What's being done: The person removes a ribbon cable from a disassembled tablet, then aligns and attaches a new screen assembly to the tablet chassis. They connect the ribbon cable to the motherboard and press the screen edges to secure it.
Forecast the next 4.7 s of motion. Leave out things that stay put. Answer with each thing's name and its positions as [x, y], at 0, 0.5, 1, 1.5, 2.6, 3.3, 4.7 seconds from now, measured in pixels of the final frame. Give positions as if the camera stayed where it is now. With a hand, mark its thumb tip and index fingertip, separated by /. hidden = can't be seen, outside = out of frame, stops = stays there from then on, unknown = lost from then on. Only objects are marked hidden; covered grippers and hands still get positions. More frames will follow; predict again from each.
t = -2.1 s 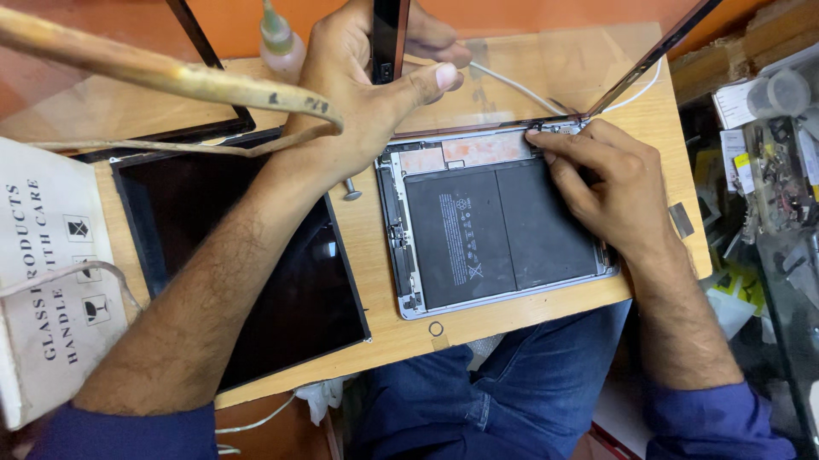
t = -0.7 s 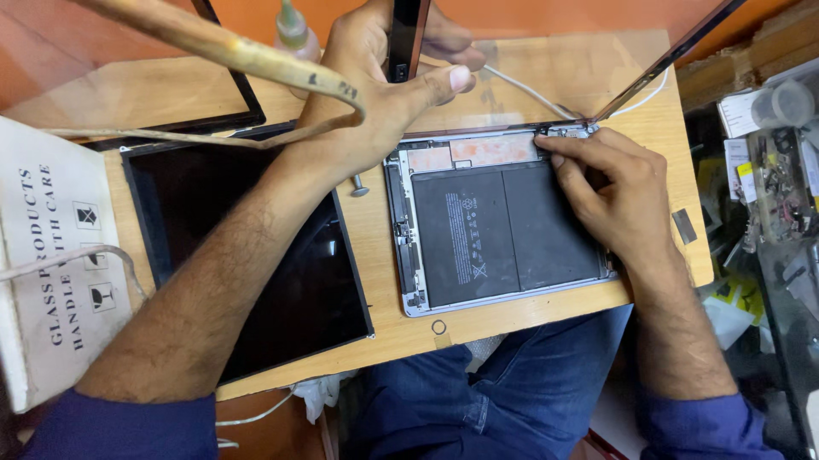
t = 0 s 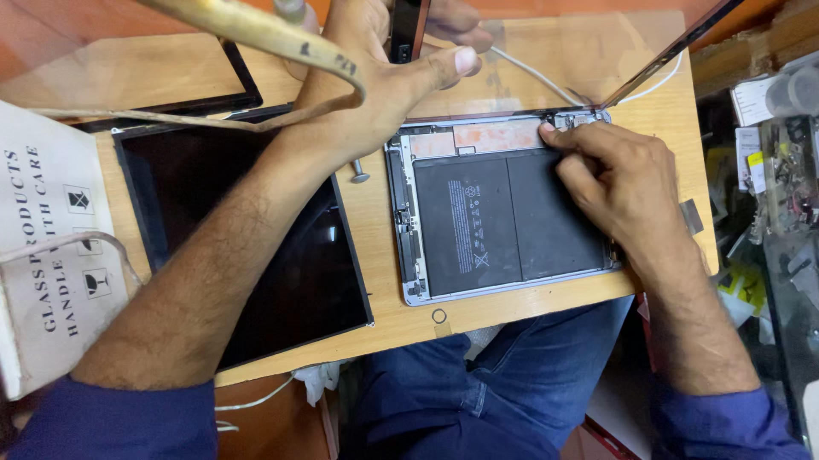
black-framed glass touchscreen panel: [540, 38] [541, 45] [535, 50] [534, 52] [523, 58] stops
left hand: [469, 50]/[457, 7] [471, 52]/[467, 14] [469, 52]/[465, 18] [470, 53]/[467, 20] [468, 58]/[472, 30] [467, 55]/[460, 46] [472, 57]/[476, 33]
right hand: [568, 154]/[553, 130] [578, 157]/[556, 128] [589, 154]/[573, 130] [579, 154]/[569, 129] [567, 139]/[567, 133] [568, 159]/[562, 135] [559, 162]/[561, 145]

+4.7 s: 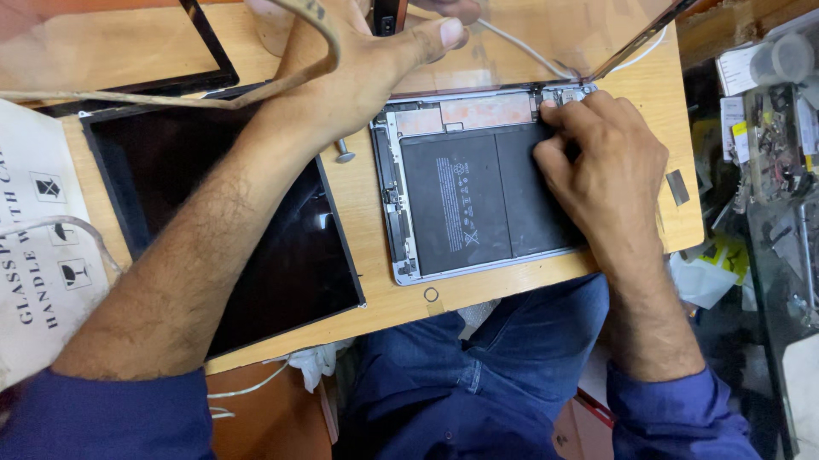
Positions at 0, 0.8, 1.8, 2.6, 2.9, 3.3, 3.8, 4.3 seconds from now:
black-framed glass touchscreen panel: [512, 28] outside outside [544, 1] outside outside outside outside
left hand: [457, 27]/[461, 2] [461, 32]/outside [450, 28]/outside [451, 30]/outside [448, 29]/outside [451, 22]/outside outside [449, 93]/outside
right hand: [549, 139]/[550, 121] [676, 99]/[669, 95] [622, 99]/[629, 97] [651, 99]/[660, 103] [661, 85]/[675, 82] [630, 94]/[633, 60] [624, 96]/[622, 58] [636, 80]/[654, 66]

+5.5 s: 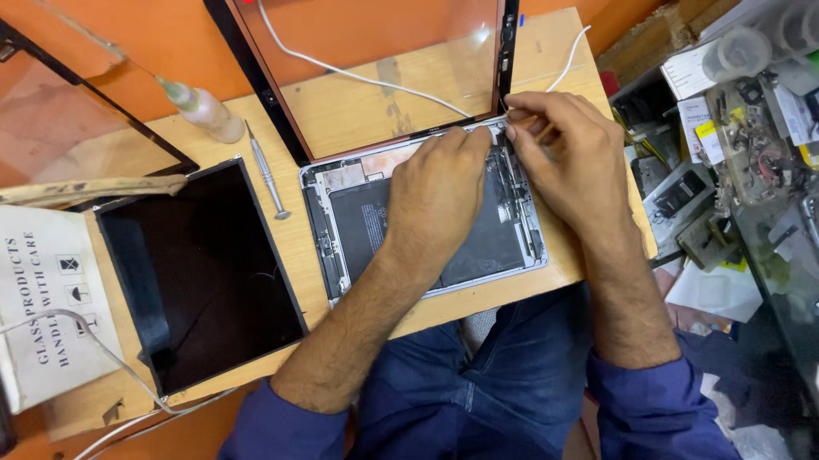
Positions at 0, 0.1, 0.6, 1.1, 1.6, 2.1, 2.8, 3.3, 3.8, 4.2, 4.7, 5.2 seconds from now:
black-framed glass touchscreen panel: [377, 45] [377, 45] [377, 45] [377, 45] [374, 59] [376, 54] [379, 41] [380, 72] stops
left hand: [477, 159]/[478, 148] [477, 165]/[481, 151] [475, 170]/[479, 153] [476, 168]/[480, 150] [481, 163]/[481, 150] [484, 160]/[482, 147] [482, 160]/[481, 141] [489, 143]/[480, 137] [476, 108]/[473, 117] [457, 98]/[475, 107] [477, 95]/[484, 96] [499, 113]/[490, 111]
right hand: [513, 131]/[514, 99] [510, 128]/[514, 111] [518, 103]/[535, 69] [506, 107]/[513, 79] [504, 109]/[518, 89] [500, 111]/[513, 88] [493, 109]/[505, 85] [513, 135]/[515, 116] [517, 117]/[518, 99] [507, 113]/[514, 97] [513, 99]/[516, 86] [531, 74]/[530, 63]

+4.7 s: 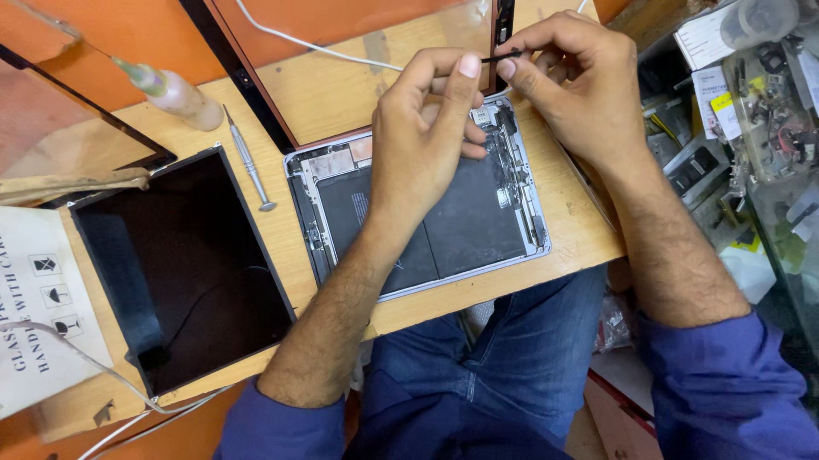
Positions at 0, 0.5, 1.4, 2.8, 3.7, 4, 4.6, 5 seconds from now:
black-framed glass touchscreen panel: [358, 31] [358, 31] [358, 31] [358, 31] [358, 31] [358, 31] [358, 31] [364, 51]
left hand: [467, 61]/[476, 62] [492, 80]/[482, 78] [469, 21]/[453, 29] [445, 114]/[447, 109] [447, 112]/[448, 113] [448, 112]/[448, 115] [447, 114]/[448, 115] [259, 15]/[237, 43]
right hand: [508, 66]/[511, 52] [528, 38]/[527, 25] [531, 51]/[524, 42] [522, 128]/[480, 121] [518, 121]/[486, 128] [513, 117]/[482, 125] [587, 4]/[571, 12] [486, 5]/outside

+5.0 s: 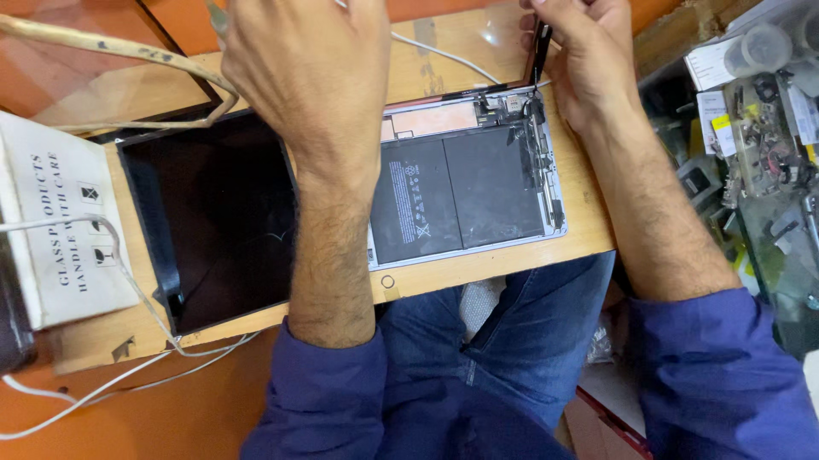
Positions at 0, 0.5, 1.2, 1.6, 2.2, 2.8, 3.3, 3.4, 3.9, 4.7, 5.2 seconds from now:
black-framed glass touchscreen panel: [429, 26] [578, 9] [686, 389] [623, 351] [581, 365] [582, 377] [578, 398] [579, 399] [589, 401] [580, 376] [548, 385]
left hand: outside outside [581, 371]/[582, 330] [529, 328]/[510, 295] [614, 346]/[633, 331] [636, 361]/[655, 356] [622, 361]/[645, 337] [622, 363]/[640, 341] [620, 336]/[612, 342] [390, 330]/[374, 323] [600, 377]/[629, 360]
right hand: outside outside outside/[731, 275] [697, 340]/[605, 300] [643, 368]/[524, 326] [637, 371]/[530, 333] [624, 366]/[523, 334] [623, 366]/[523, 335] [616, 367]/[519, 341] [648, 364]/[551, 340] [602, 370]/[528, 341]

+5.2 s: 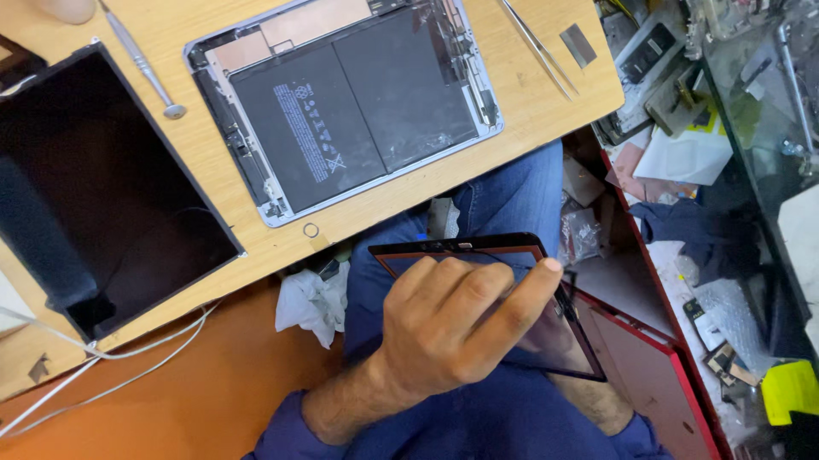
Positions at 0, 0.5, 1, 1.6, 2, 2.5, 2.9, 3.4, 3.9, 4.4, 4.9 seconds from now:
black-framed glass touchscreen panel: [493, 307] [529, 294] [522, 298] [499, 265] [500, 261] [503, 259] [509, 265] stops
left hand: [529, 288]/[551, 262] [509, 282]/[507, 257] [569, 273]/[570, 255] [508, 230]/[507, 214] [499, 225]/[501, 213] [508, 229]/[503, 205] [578, 247]/[569, 227] [534, 241]/[526, 218] [533, 251]/[525, 217] [525, 233]/[517, 206] [528, 236]/[517, 207]
right hand: [565, 283]/[485, 266] [596, 283]/[514, 252] [597, 292]/[523, 269] [590, 252]/[574, 239] [534, 237]/[558, 203] [529, 223]/[538, 191] [559, 243]/[578, 217] [561, 232]/[572, 219] [536, 229]/[543, 219] [538, 226]/[545, 219] [545, 227]/[557, 220]

